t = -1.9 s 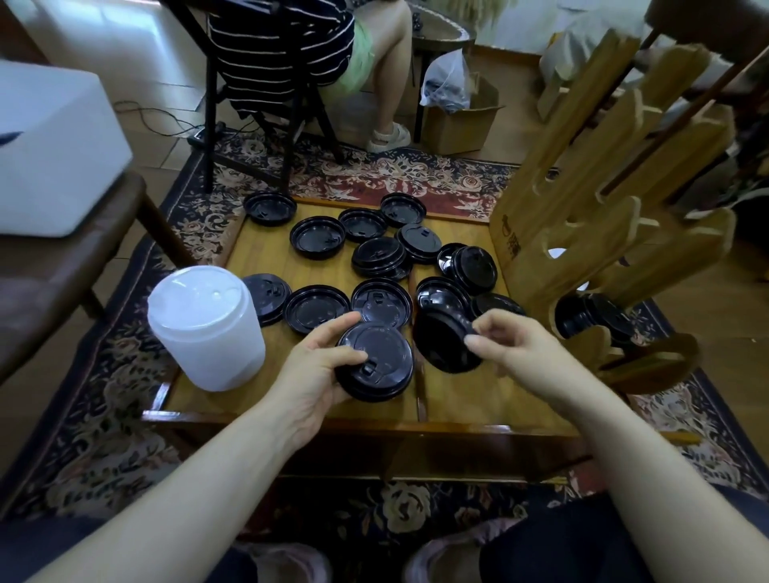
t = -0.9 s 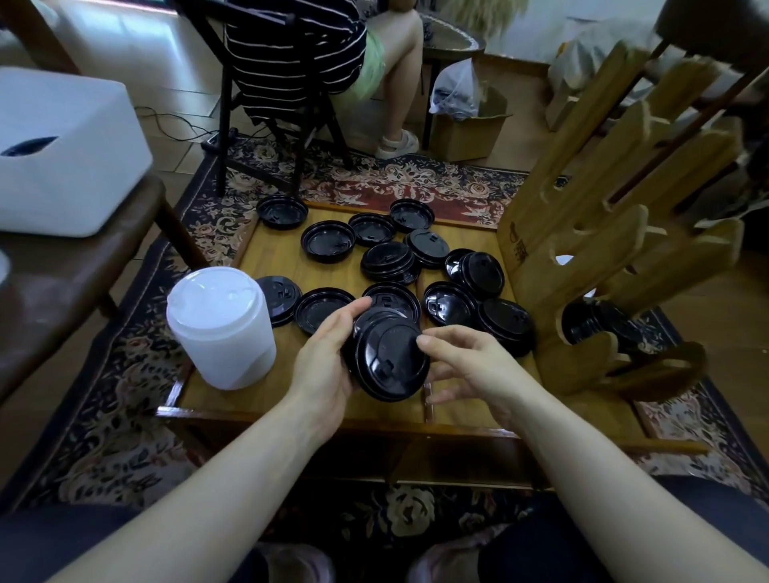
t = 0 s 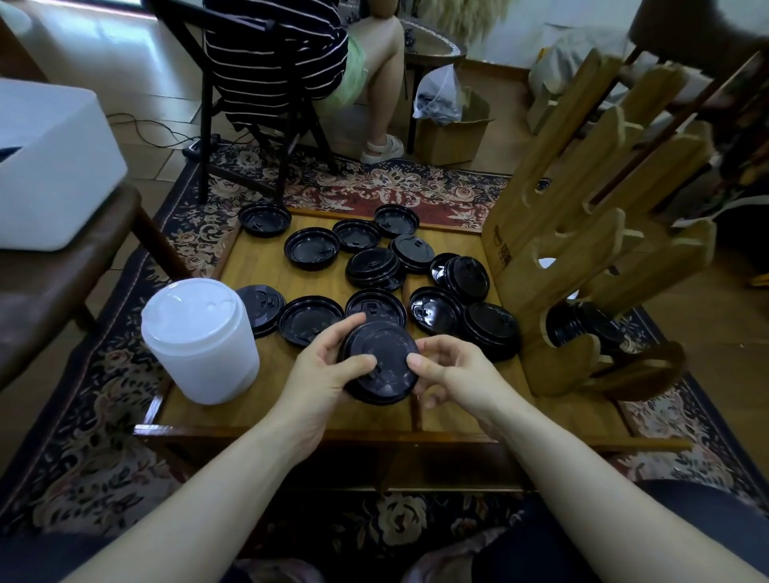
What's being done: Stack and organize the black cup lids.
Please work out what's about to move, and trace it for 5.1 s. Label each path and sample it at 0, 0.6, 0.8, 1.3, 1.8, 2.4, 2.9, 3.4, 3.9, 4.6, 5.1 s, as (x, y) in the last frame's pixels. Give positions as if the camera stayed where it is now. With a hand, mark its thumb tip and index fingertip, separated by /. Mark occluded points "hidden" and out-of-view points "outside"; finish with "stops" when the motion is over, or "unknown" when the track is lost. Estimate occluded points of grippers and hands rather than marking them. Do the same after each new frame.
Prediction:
stack of black cup lids: (379, 364) (360, 366) (367, 367) (368, 371) (375, 371) (378, 361) (385, 362) (389, 383) (389, 379) (368, 356) (365, 350)
black cup lid: (490, 327) (479, 333) (470, 345) (460, 329) (396, 352) (374, 348) (382, 351) (388, 376) (389, 371) hidden hidden
black cup lid: hidden hidden hidden hidden (486, 331) (486, 331) (486, 331) (486, 331) (486, 331) (470, 313) (394, 333)
left hand: (376, 362)/(370, 315) (358, 360)/(351, 320) (367, 366)/(360, 321) (366, 365)/(361, 322) (374, 335)/(382, 316) (370, 351)/(367, 312) (373, 353)/(373, 314) (381, 359)/(386, 329) (393, 391)/(388, 327) (366, 353)/(358, 309) (366, 340)/(355, 303)
right hand: (405, 358)/(405, 350) (450, 370)/(477, 341) (449, 348)/(488, 311) (437, 353)/(462, 293) (372, 393)/(386, 305) (406, 350)/(400, 330) (412, 349)/(406, 328) (417, 366)/(404, 343) (421, 350)/(410, 338) (478, 311)/(478, 315) (426, 328)/(409, 329)

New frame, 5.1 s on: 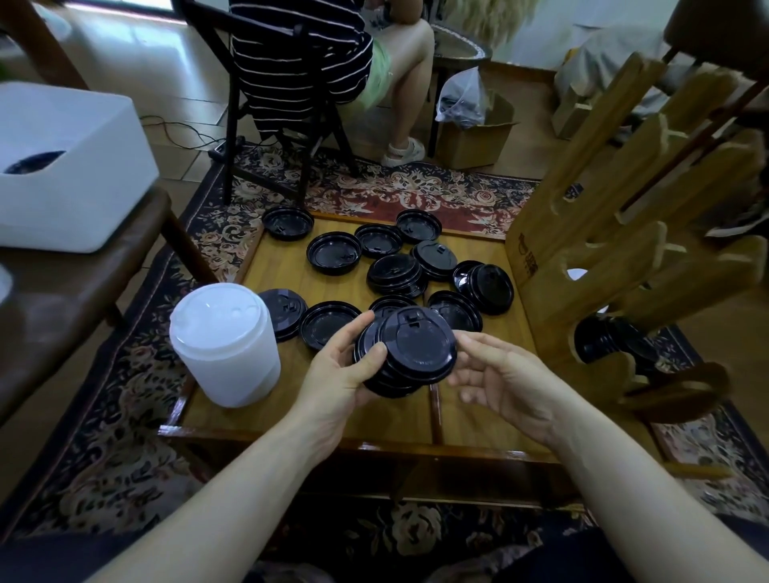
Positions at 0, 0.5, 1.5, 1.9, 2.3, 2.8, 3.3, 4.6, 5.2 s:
stack of black cup lids: (388, 361) (403, 365) (397, 385) (385, 374) (371, 365) (361, 362) (378, 361) (395, 365) (401, 369)
black cup lid: (418, 344) (403, 358) (397, 379) (385, 367) hidden hidden hidden hidden hidden
black cup lid: (392, 305) (392, 305) (392, 305) (392, 305) (392, 305) (406, 345) (432, 320) (393, 352) (403, 359)
left hand: (390, 351)/(379, 312) (394, 350)/(388, 316) (402, 364)/(397, 331) (392, 357)/(379, 323) (378, 358)/(360, 321) (368, 356)/(346, 321) (374, 336)/(364, 316) (385, 339)/(383, 311) (416, 388)/(393, 316)
right hand: (451, 341)/(433, 340) (434, 351)/(436, 340) (429, 358)/(417, 342) (419, 366)/(410, 343) (416, 350)/(411, 326) (413, 383)/(412, 376) (470, 314)/(453, 311) (420, 341)/(415, 331) (429, 353)/(421, 337)

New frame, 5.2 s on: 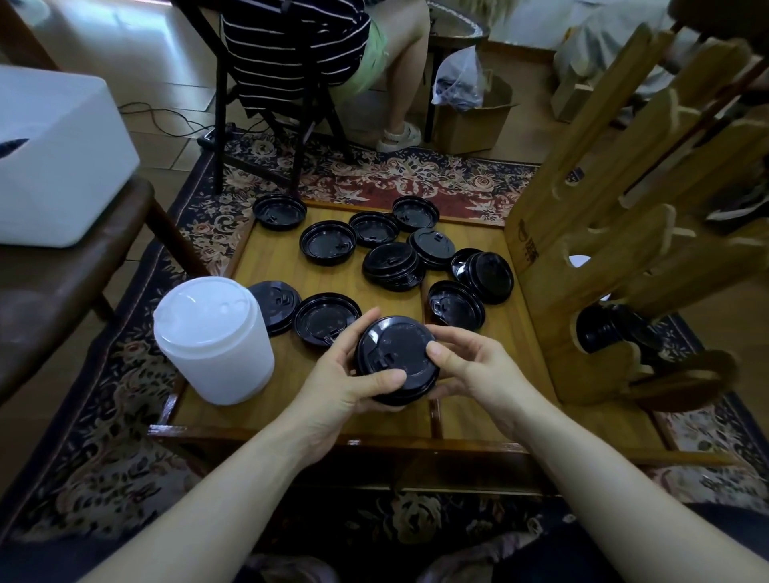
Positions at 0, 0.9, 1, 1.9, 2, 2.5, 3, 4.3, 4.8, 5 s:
stack of black cup lids: (398, 363) (381, 350) (384, 351) (391, 359) (391, 360) (394, 357) (398, 357) (387, 349) (382, 348) (389, 351)
black cup lid: (455, 305) (459, 299) (463, 293) (397, 339) (396, 340) (395, 345) (399, 348) hidden hidden hidden
nested black cup lids: (490, 275) (490, 275) (490, 275) (490, 275) (490, 275) (490, 275) (490, 275) (490, 275) (464, 282) (479, 314)
left hand: (414, 383)/(388, 309) (392, 364)/(370, 299) (394, 359)/(374, 301) (379, 329)/(378, 302) (377, 326)/(380, 303) (372, 324)/(381, 301) (379, 326)/(384, 296) (392, 356)/(380, 296) (387, 354)/(376, 297) (393, 357)/(382, 297)
right hand: (426, 346)/(418, 329) (488, 297)/(483, 296) (502, 298)/(490, 294) (437, 354)/(430, 343) (435, 357)/(432, 345) (422, 354)/(416, 323) (422, 345)/(413, 332) (462, 311)/(500, 254) (459, 314)/(464, 267) (463, 347)/(472, 289)

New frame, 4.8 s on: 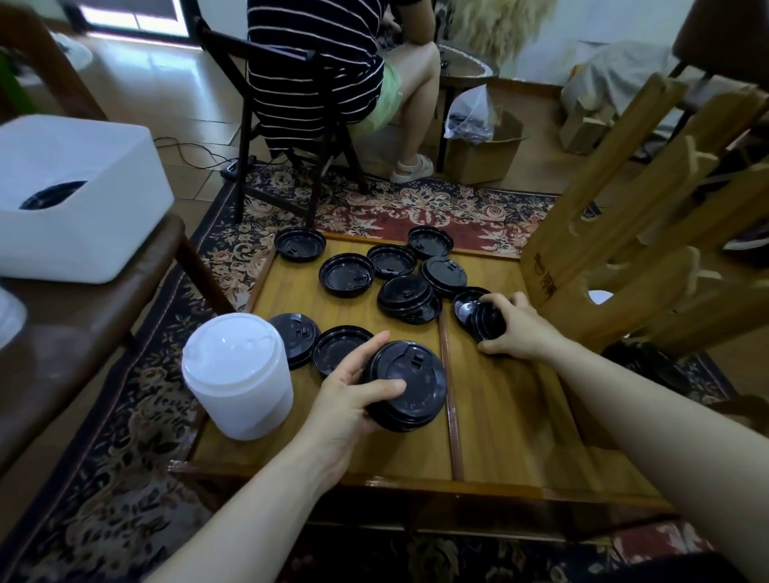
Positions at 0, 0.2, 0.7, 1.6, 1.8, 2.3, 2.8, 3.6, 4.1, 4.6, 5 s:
stack of black cup lids: (404, 385) (411, 389) (411, 395) (417, 404) (417, 406) (413, 388) (405, 386) (413, 397) (413, 391) (418, 394) (420, 393)
nested black cup lids: (488, 322) (508, 359) (474, 433) (437, 422) (438, 425) hidden hidden hidden hidden hidden hidden
black cup lid: (469, 305) (469, 305) (469, 305) (469, 305) (469, 305) (469, 305) (479, 348) (449, 389) (431, 396) (429, 402) (430, 404)
left hand: (410, 392)/(397, 333) (417, 395)/(404, 333) (408, 368)/(409, 331) (407, 365)/(407, 345) (407, 367)/(414, 344) (418, 396)/(405, 332) (406, 384)/(395, 333) (405, 357)/(406, 334) (402, 370)/(402, 334) (407, 357)/(408, 330) (405, 360)/(411, 328)
right hand: (477, 347)/(481, 299) (483, 382)/(490, 323) (434, 426)/(437, 330) (443, 367)/(425, 354) (444, 374)/(432, 363) (449, 343)/(442, 335) (480, 362)/(475, 358) (468, 357)/(448, 355) (435, 374)/(429, 351) (437, 367)/(424, 346) (442, 373)/(428, 344)

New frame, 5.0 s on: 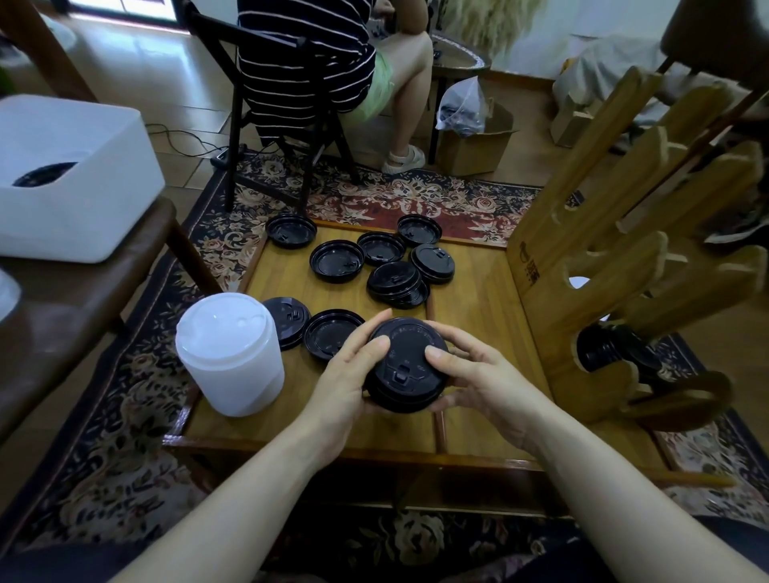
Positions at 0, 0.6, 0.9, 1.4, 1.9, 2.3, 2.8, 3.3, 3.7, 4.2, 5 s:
stack of black cup lids: (405, 369) (371, 362) (361, 354) (379, 363) (387, 380) (390, 366) (397, 373) (380, 359) (372, 356) (381, 358) (390, 373)
nested black cup lids: (394, 280) (390, 278) (390, 287) (450, 311) (416, 353) (393, 348) (399, 360) hidden hidden hidden hidden
black cup lid: (412, 298) (412, 298) (412, 298) (412, 298) (412, 298) (412, 298) (412, 298) (412, 298) (393, 310) (449, 289) (402, 343)
left hand: (391, 338)/(397, 308) (376, 347)/(362, 313) (362, 335)/(352, 305) (370, 332)/(371, 311) (379, 322)/(396, 325) (382, 335)/(378, 312) (392, 348)/(385, 321) (386, 350)/(372, 312) (378, 342)/(359, 305) (366, 327)/(366, 310) (370, 323)/(391, 326)
right hand: (425, 350)/(413, 324) (382, 281)/(393, 244) (378, 303)/(389, 262) (427, 334)/(447, 279) (420, 400)/(395, 320) (409, 360)/(414, 294) (429, 344)/(412, 325) (421, 314)/(410, 307) (422, 336)/(417, 327) (483, 299)/(472, 292) (431, 331)/(418, 318)

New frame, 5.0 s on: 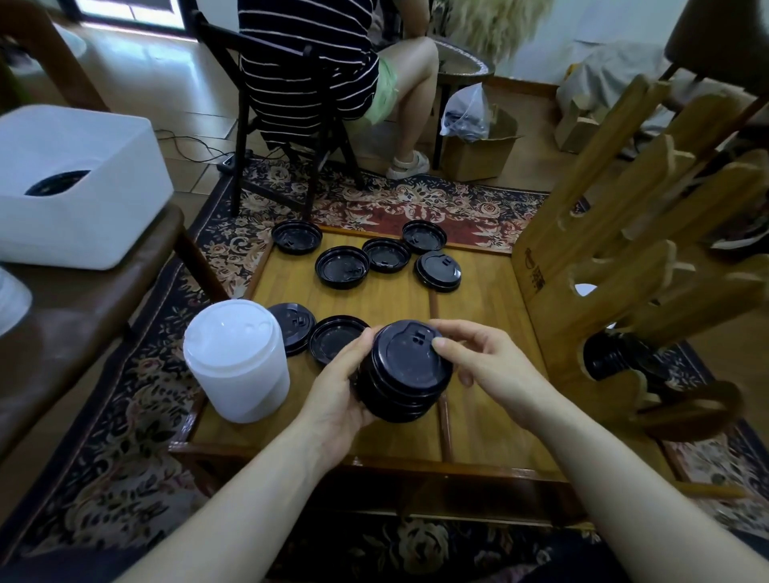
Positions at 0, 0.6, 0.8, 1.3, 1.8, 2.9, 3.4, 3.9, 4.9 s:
stack of black cup lids: (395, 381) (402, 370) (395, 368) (382, 321) (376, 328) (360, 338) (386, 375) (366, 361) (368, 394)
black cup lid: (439, 270) (439, 270) (439, 270) (439, 270) (446, 302) (477, 345) (477, 345) (477, 345) hidden
black cup lid: (423, 237) (423, 237) (423, 237) (423, 237) (436, 261) hidden (469, 302) stops
black cup lid: (386, 255) (386, 255) (386, 255) (386, 255) (396, 281) (422, 315) stops
black cup lid: (342, 267) (342, 267) (342, 267) (342, 267) (342, 267) (339, 280) (395, 278) stops
black cup lid: (296, 237) (296, 237) (296, 237) (296, 237) (296, 237) (294, 237) (351, 297) stops
black cup lid: (291, 327) (291, 327) (291, 327) (291, 327) (291, 327) (291, 327) (313, 333) (340, 341) (431, 366)
left hand: (376, 331)/(397, 334) (413, 360)/(395, 319) (411, 362)/(390, 315) (393, 306)/(366, 278) (378, 311)/(365, 286) (368, 331)/(341, 304) (385, 368)/(367, 334) (373, 352)/(336, 319) (373, 372)/(350, 333)
right hand: (437, 339)/(423, 325) (423, 350)/(410, 332) (419, 352)/(408, 331) (412, 240)/(417, 216) (416, 301)/(413, 287) (294, 271)/(278, 257) (318, 347)/(313, 302) (377, 365)/(383, 321) (429, 399)/(445, 341)

